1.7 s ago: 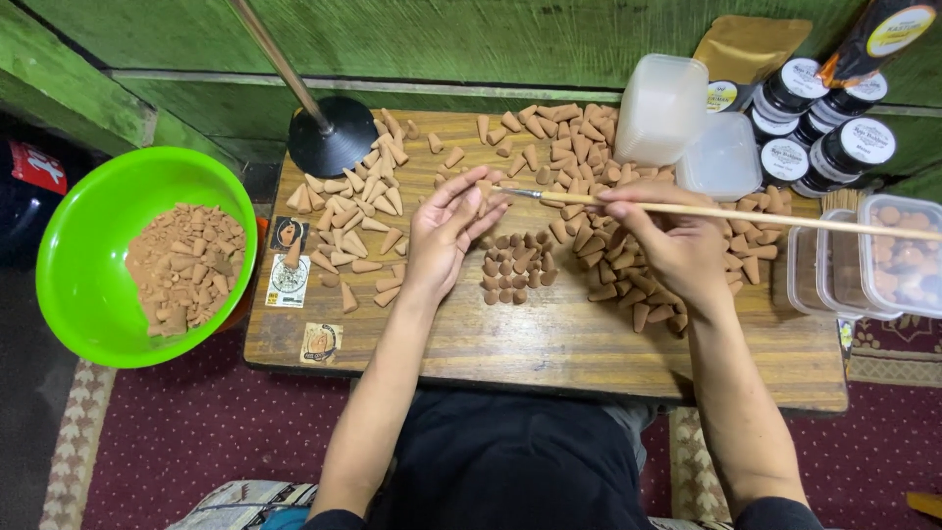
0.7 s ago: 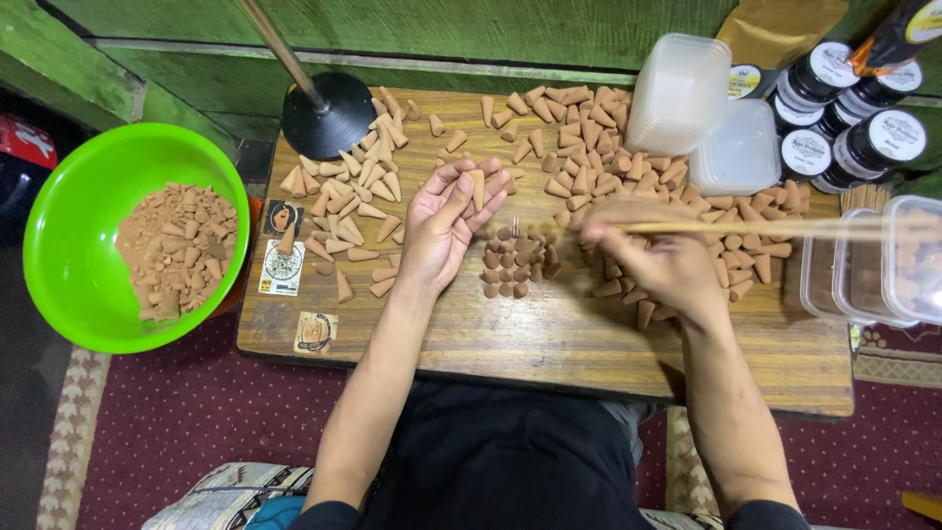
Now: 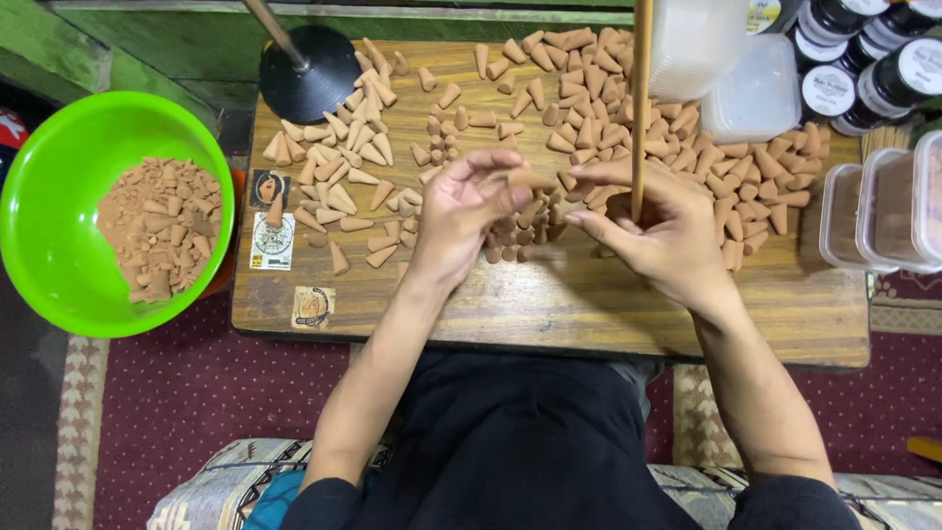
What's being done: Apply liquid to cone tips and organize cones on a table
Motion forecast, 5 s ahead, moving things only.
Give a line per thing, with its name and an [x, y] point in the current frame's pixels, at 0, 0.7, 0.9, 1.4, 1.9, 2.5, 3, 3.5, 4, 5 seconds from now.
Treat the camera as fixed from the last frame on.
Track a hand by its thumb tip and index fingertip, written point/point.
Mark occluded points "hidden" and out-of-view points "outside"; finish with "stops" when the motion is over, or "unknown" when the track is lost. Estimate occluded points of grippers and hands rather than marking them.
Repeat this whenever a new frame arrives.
long wooden paintbrush: [640, 103] [545, 236] [539, 236] [489, 155] [480, 149] [476, 178] [426, 107] [297, 177] [236, 221] [772, 90]
left hand: [527, 189]/[513, 155] [510, 224]/[517, 211] [505, 211]/[511, 207] [521, 156]/[530, 114] [500, 96]/[515, 50] [470, 92]/[503, 73] [446, 165]/[466, 161] [272, 236]/[282, 211] [308, 258]/[309, 251] [489, 178]/[486, 141]
right hand: [570, 213]/[574, 164] [566, 256]/[560, 249] [552, 251]/[544, 245] [500, 213]/[493, 164] [531, 101]/[529, 39] [526, 126]/[497, 82] [472, 125]/[443, 23] [369, 215]/[343, 204] [311, 257]/[310, 261] [666, 92]/[592, 117]

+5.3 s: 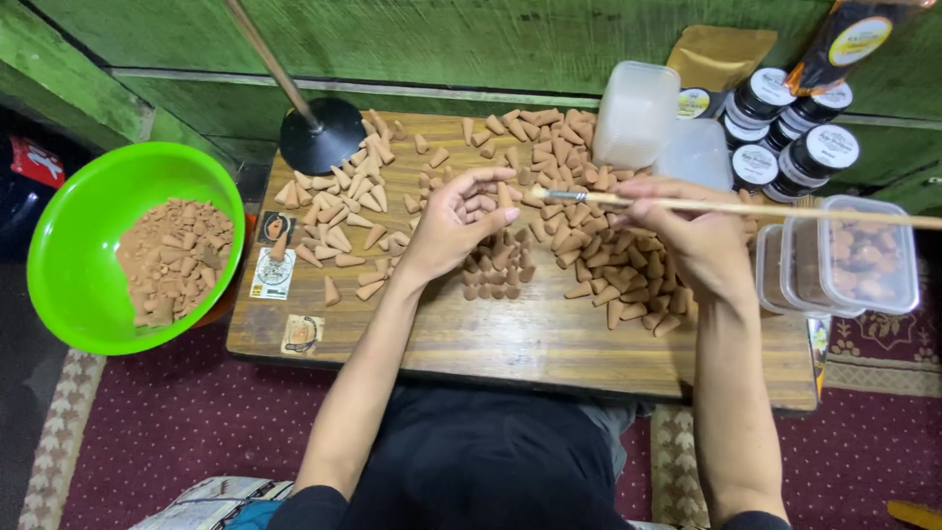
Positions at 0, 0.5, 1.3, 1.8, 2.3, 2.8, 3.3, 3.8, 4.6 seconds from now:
long wooden paintbrush: [743, 209] [714, 183] [679, 203] [670, 216] [664, 221] [674, 227] [669, 226] [661, 229] [643, 230]
tan incense cone: [505, 197] [506, 180] [490, 202] [484, 201] [487, 200] [487, 201] [487, 193] [474, 196] [470, 180]
left hand: [518, 215]/[514, 168] [515, 202]/[516, 152] [498, 231]/[496, 176] [495, 224]/[492, 173] [501, 228]/[496, 175] [506, 230]/[498, 177] [490, 203]/[494, 168] [475, 179]/[485, 171] [470, 174]/[478, 173]
right hand: [628, 207]/[620, 198] [606, 190]/[615, 178] [606, 209]/[619, 199] [590, 218]/[605, 210] [581, 231]/[593, 216] [584, 219]/[593, 213] [577, 217]/[592, 207] [560, 235]/[563, 229] [551, 215]/[564, 206]

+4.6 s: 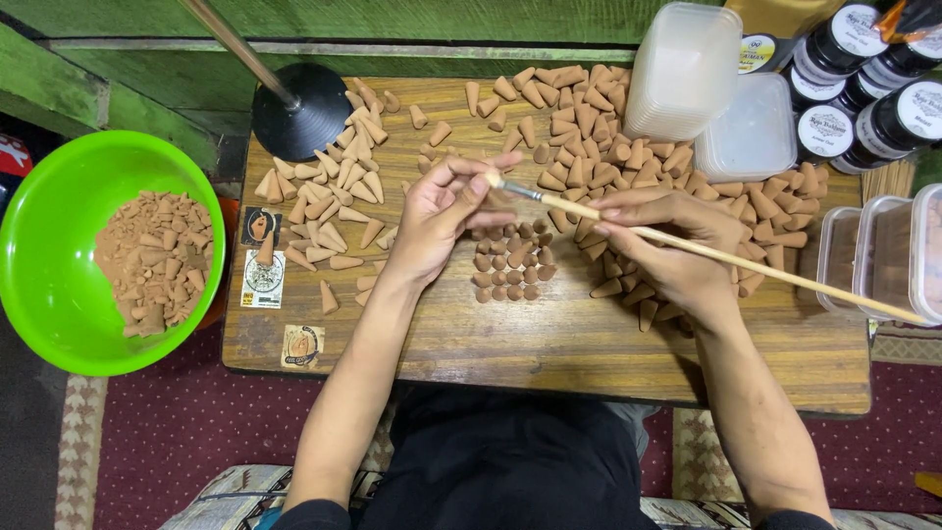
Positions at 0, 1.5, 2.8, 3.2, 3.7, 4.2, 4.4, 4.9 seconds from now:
long wooden paintbrush: [706, 252] [703, 252] [657, 274] [725, 275] [711, 262] [716, 249] [715, 257] [702, 233]
tan incense cone: [484, 178] [474, 188] [473, 190] [507, 180] [508, 181] [509, 209] stops
left hand: [485, 173]/[494, 168] [476, 177]/[481, 147] [468, 216]/[444, 161] [503, 199]/[480, 154] [510, 208]/[509, 161] [521, 246]/[516, 187] stops
right hand: [586, 228]/[604, 218] [577, 228]/[582, 219] [570, 256]/[578, 244] [619, 219]/[634, 219] [617, 245]/[634, 236] [621, 231]/[633, 223] [609, 251]/[619, 241] [617, 241]/[624, 225]

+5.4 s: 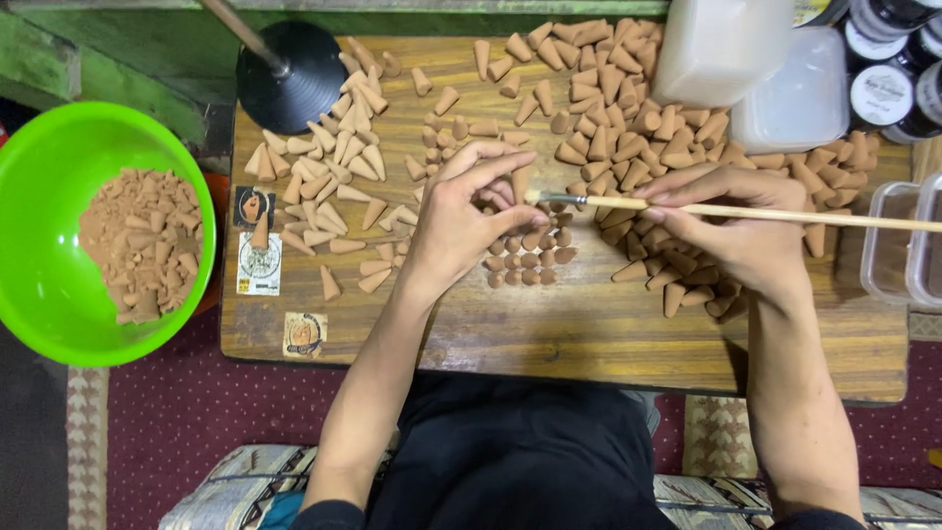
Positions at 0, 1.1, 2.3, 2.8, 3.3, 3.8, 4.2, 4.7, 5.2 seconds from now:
long wooden paintbrush: [743, 212] [734, 197] [749, 206] [752, 204] [755, 214] [751, 224] [750, 236] [766, 238] [772, 238]
tan incense cone: [523, 184] [518, 181] [530, 180] [522, 174] [516, 166] [507, 166] [503, 163] [511, 175] [491, 183]
left hand: [544, 221]/[532, 155] [541, 218]/[532, 154] [547, 223]/[532, 146] [522, 191]/[523, 155] [515, 173]/[524, 137] [495, 160]/[515, 136] [486, 155]/[513, 136] [499, 157]/[523, 130] [488, 156]/[520, 137]
right hand: [649, 214]/[659, 199] [635, 206]/[646, 195] [644, 196]/[651, 182] [657, 196]/[669, 184] [648, 194]/[667, 183] [637, 216]/[648, 200] [621, 232]/[627, 218] [638, 208]/[641, 204] [619, 221]/[625, 214]

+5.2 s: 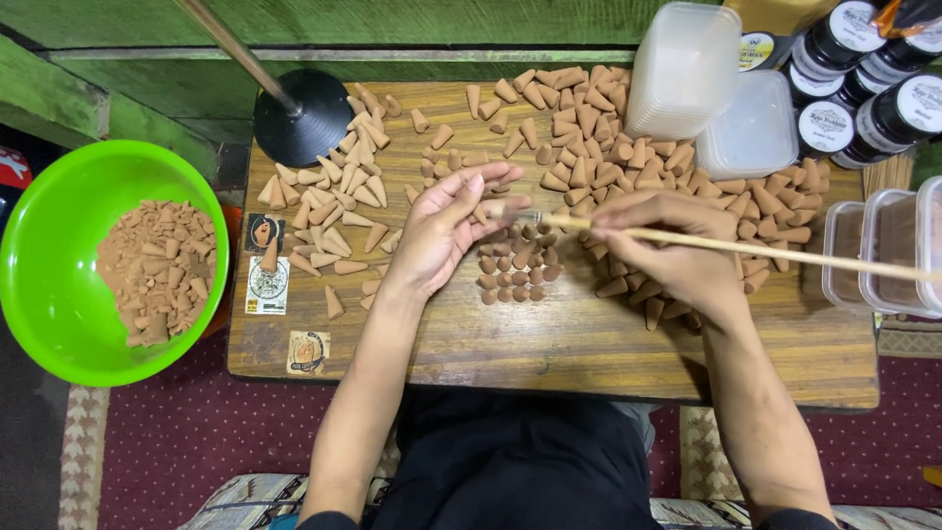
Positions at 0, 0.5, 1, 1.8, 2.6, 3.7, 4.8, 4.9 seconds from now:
long wooden paintbrush: [721, 246] [713, 249] [733, 258] [718, 238] [702, 263] [726, 230] [732, 245] [721, 253]
tan incense cone: [480, 206] [476, 225] [476, 232] [484, 179] [497, 177] [492, 174] [479, 188] [476, 187]
left hand: [476, 182]/[505, 166] [478, 197]/[511, 153] [478, 208]/[517, 155] [470, 181]/[488, 151] [498, 200]/[504, 150] [488, 200]/[492, 151] [470, 179]/[486, 155] [467, 180]/[479, 156]
right hand: [592, 236]/[597, 229] [579, 264]/[583, 258] [586, 263]/[582, 256] [608, 222]/[619, 210] [599, 232]/[599, 223] [626, 199]/[642, 193] [595, 217]/[604, 209] [581, 238]/[590, 230]

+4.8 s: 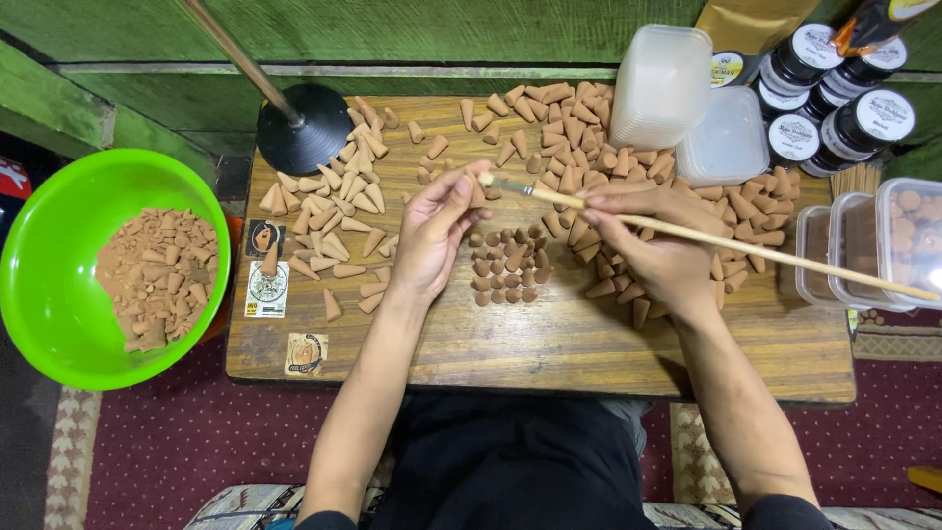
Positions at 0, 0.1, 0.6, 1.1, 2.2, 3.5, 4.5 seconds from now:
long wooden paintbrush: [709, 237] [699, 245] [730, 245] [703, 238] [702, 217] [711, 239] [751, 182]
left hand: [466, 181]/[481, 160] [463, 182]/[475, 160] [470, 183]/[480, 163] [466, 180]/[476, 160] [471, 185]/[485, 166] [472, 189]/[476, 170] [539, 255]/[524, 192]
right hand: [583, 214]/[592, 206] [571, 234]/[579, 226] [584, 229]/[591, 224] [587, 218]/[594, 211] [578, 213]/[581, 208] [579, 251]/[579, 247] [653, 215]/[614, 199]

